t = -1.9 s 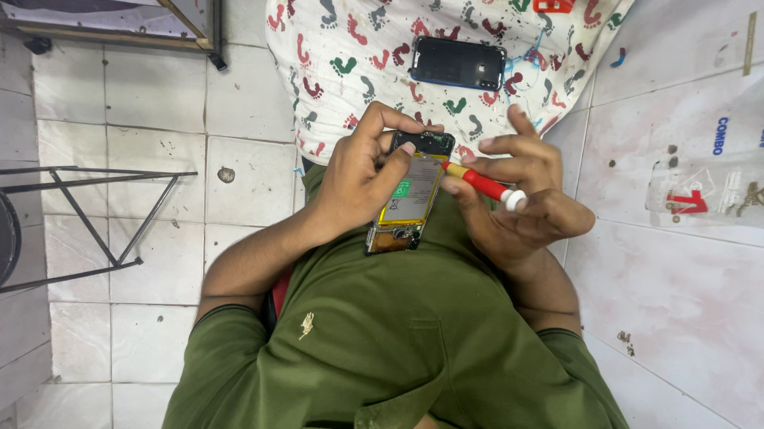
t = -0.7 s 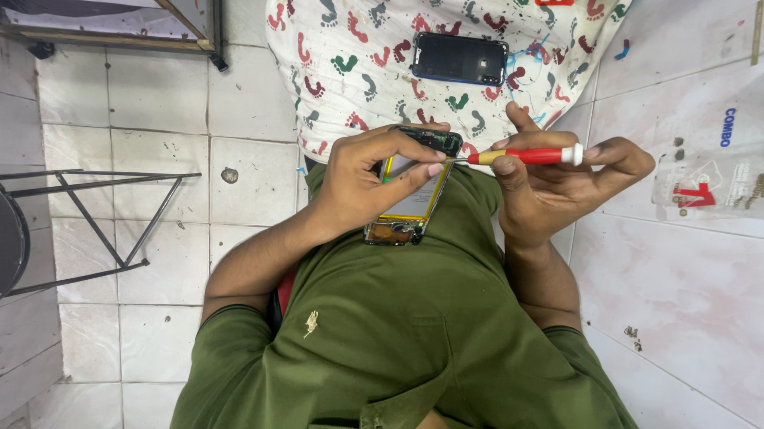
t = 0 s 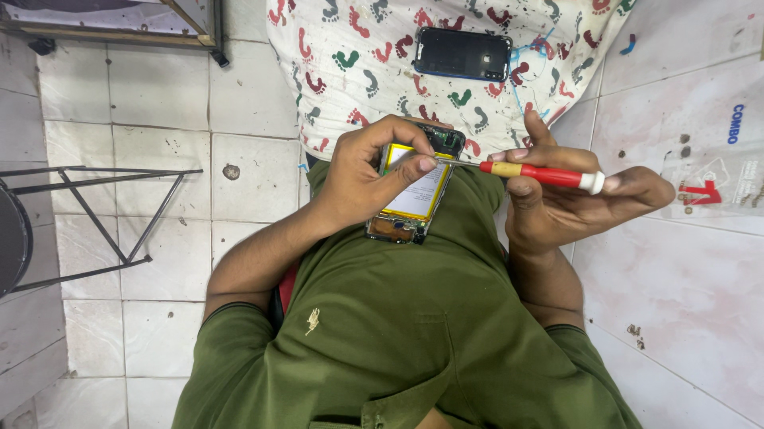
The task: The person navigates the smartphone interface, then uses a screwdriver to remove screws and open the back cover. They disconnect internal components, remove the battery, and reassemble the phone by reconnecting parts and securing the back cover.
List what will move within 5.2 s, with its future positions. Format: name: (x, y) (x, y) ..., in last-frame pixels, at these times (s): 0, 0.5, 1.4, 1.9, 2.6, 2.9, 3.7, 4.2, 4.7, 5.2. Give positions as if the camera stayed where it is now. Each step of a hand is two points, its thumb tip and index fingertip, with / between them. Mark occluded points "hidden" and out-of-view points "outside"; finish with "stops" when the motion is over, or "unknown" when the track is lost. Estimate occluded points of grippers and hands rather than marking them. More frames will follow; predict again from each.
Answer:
red and yellow screwdriver: (531, 173) (532, 170) (518, 160) (503, 172) (507, 170) (498, 174) (514, 164) (524, 153) (519, 175) (530, 185)
left hand: (427, 164)/(424, 154) (432, 163)/(426, 151) (432, 157)/(429, 105) (426, 150)/(428, 115) (424, 147)/(428, 124) (424, 146)/(427, 121) (421, 146)/(428, 123) (437, 172)/(441, 149) (431, 174)/(431, 164) (425, 168)/(427, 157)
right hand: (516, 177)/(601, 179) (516, 167)/(598, 175) (500, 162)/(580, 173) (472, 160)/(560, 182) (485, 169)/(565, 185) (478, 160)/(544, 182) (485, 159)/(574, 175) (513, 159)/(589, 135) (505, 172)/(583, 170) (516, 176)/(589, 189)

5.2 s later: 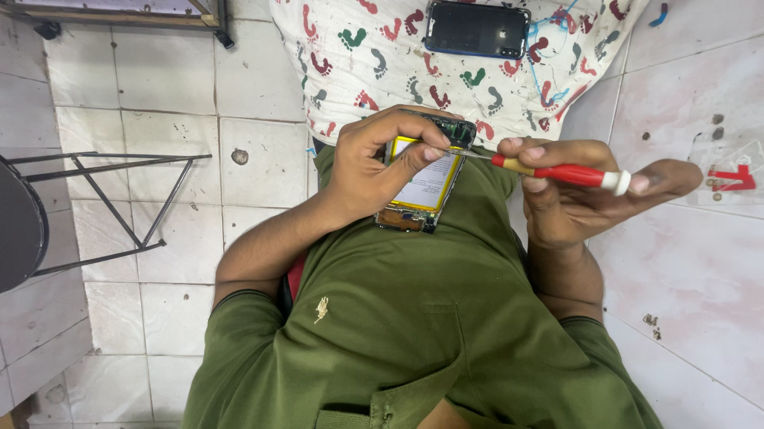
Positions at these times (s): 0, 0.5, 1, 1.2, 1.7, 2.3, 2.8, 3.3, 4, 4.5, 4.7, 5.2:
red and yellow screwdriver: (548, 170) (541, 185) (539, 178) (539, 179) (542, 180) (542, 172) (506, 162) (486, 163) (486, 146) (482, 160) (490, 159) (529, 137)
left hand: (436, 153)/(438, 141) (440, 156)/(442, 144) (442, 153)/(443, 139) (444, 154)/(442, 138) (440, 157)/(440, 143) (447, 158)/(448, 130) (426, 136)/(432, 98) (424, 142)/(432, 99) (421, 133)/(435, 87) (418, 135)/(434, 87) (420, 136)/(436, 88) (442, 151)/(447, 106)
right hand: (533, 162)/(612, 176) (517, 176)/(609, 176) (520, 170)/(616, 194) (520, 173)/(614, 197) (526, 178)/(604, 188) (527, 171)/(615, 189) (493, 161)/(570, 177) (469, 159)/(546, 175) (456, 140)/(556, 147) (449, 172)/(506, 143) (440, 160)/(481, 143) (503, 137)/(595, 134)

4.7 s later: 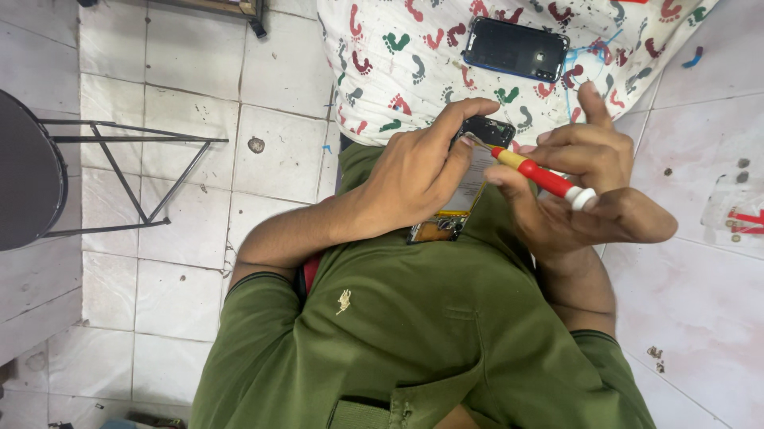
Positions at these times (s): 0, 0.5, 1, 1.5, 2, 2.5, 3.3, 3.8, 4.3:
opened smartphone with yellow-edged battery: (460, 181) (464, 181) (465, 183) (463, 182) (461, 183) (450, 176) (440, 187) stops
red and yellow screwdriver: (534, 172) (573, 154) (578, 165) (591, 176) (588, 167) (593, 193) (545, 227) (519, 239) (518, 231)
left hand: (463, 142)/(486, 98) (485, 158)/(497, 115) (482, 162)/(482, 151) (478, 168)/(472, 157) (483, 164)/(481, 148) (472, 146)/(475, 91) (466, 160)/(466, 140) stops
right hand: (480, 168)/(529, 154) (548, 151)/(640, 158) (559, 154)/(650, 164) (577, 177)/(670, 172) (584, 161)/(685, 156) (576, 180)/(654, 198) (510, 235)/(544, 206) (490, 235)/(526, 216) (474, 228)/(534, 216)

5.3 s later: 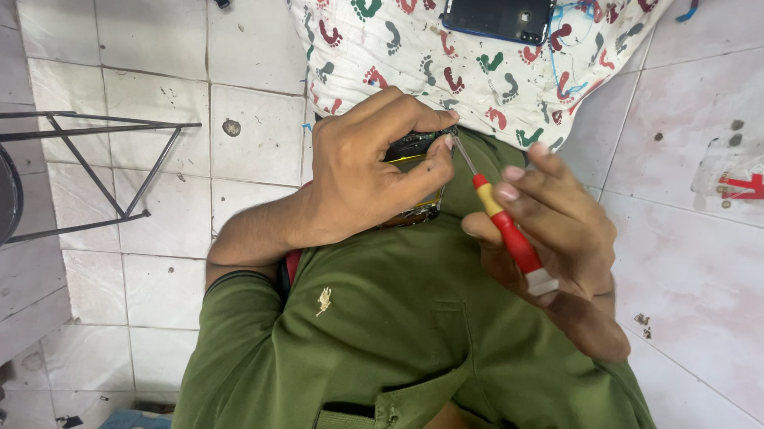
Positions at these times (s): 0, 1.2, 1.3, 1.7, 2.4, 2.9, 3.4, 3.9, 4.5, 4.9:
opened smartphone with yellow-edged battery: (417, 174) (417, 172) (415, 171) (445, 203) (485, 213) (425, 99) (364, 85) (359, 83) (365, 88) (369, 91)
red and yellow screwdriver: (504, 219) (629, 146) (552, 98) (508, 158) hidden hidden (453, 111) stops
left hand: (445, 142)/(441, 122) (446, 134)/(445, 112) (442, 133)/(443, 109) (473, 154)/(486, 138) (517, 158)/(531, 161) (430, 87)/(436, 67) (353, 55)/(363, 28) (371, 51)/(366, 23) (376, 56)/(373, 31) (381, 61)/(380, 33)
right hand: (461, 220)/(506, 229) (563, 131)/(663, 129) (540, 102)/(605, 80) (507, 170)/(508, 143) (518, 216)/(514, 209) (438, 152)/(455, 127) (407, 93)/(405, 89) (415, 82)/(409, 85) (419, 86)/(417, 93) (416, 94)/(417, 96)

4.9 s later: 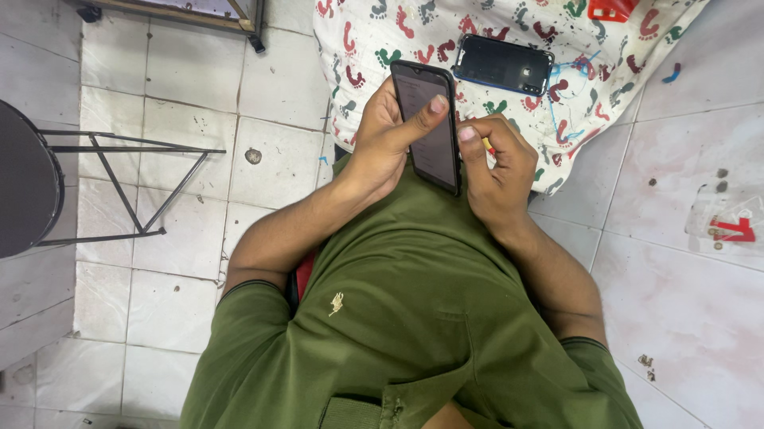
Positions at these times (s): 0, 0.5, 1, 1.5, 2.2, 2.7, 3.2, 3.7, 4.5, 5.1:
opened smartphone with yellow-edged battery: (426, 126) (426, 125) (429, 126) (427, 126) (429, 128) (429, 128) (430, 132) (408, 135) (396, 121) (424, 152)
red and yellow screwdriver: (489, 147) hidden hidden hidden (490, 146) (488, 148) (490, 150) (492, 152) (504, 163) (504, 163)
left hand: (441, 104)/(437, 84) (441, 107)/(437, 80) (432, 94)/(439, 85) (434, 89)/(439, 86) (435, 106)/(436, 93) (437, 109)/(436, 94) (430, 108)/(430, 99) (370, 80)/(460, 89) (358, 64)/(428, 70) (388, 91)/(456, 101)
right hand: (464, 131)/(462, 133) (464, 133)/(462, 133) (461, 133)/(454, 130) (476, 133)/(465, 126) (462, 131)/(458, 130) (463, 133)/(459, 133) (458, 139)/(455, 133) (471, 140)/(471, 131) (494, 150)/(502, 139) (467, 162)/(479, 156)

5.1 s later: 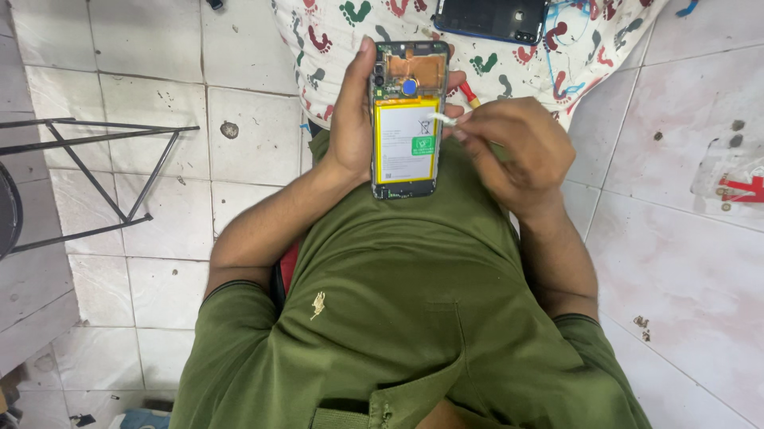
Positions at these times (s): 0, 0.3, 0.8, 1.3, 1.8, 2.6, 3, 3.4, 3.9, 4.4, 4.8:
opened smartphone with yellow-edged battery: (408, 120) (420, 132) (425, 134) (431, 133) (431, 132) (430, 135) (431, 135) (426, 128) (419, 116) (422, 118) (423, 123)
red and yellow screwdriver: (474, 102) (474, 102) (474, 102) (474, 102) (474, 102) (474, 102) (474, 102) (475, 99) (476, 96) (564, 78) (497, 182)
small silver metal bracket: (444, 119) (414, 122) (429, 120) (444, 119) (444, 116) (443, 118) (445, 117) (442, 107) (433, 86) (439, 89) (440, 94)
left hand: (359, 50)/(443, 55) (378, 69)/(452, 76) (417, 110)/(436, 84) (422, 114)/(436, 76) (423, 110)/(436, 72) (421, 114)/(435, 75) (425, 114)/(436, 80) (425, 100)/(436, 67) (417, 84)/(412, 33) (428, 93)/(428, 51) (433, 94)/(449, 74)
right hand: (457, 131)/(471, 124) (430, 134)/(432, 128) (431, 129)/(438, 122) (462, 122)/(484, 98) (462, 116)/(480, 104) (459, 121)/(469, 115) (460, 119)/(492, 99) (457, 108)/(489, 85) (485, 109)/(486, 84) (545, 92)/(628, 48) (474, 186)/(547, 184)

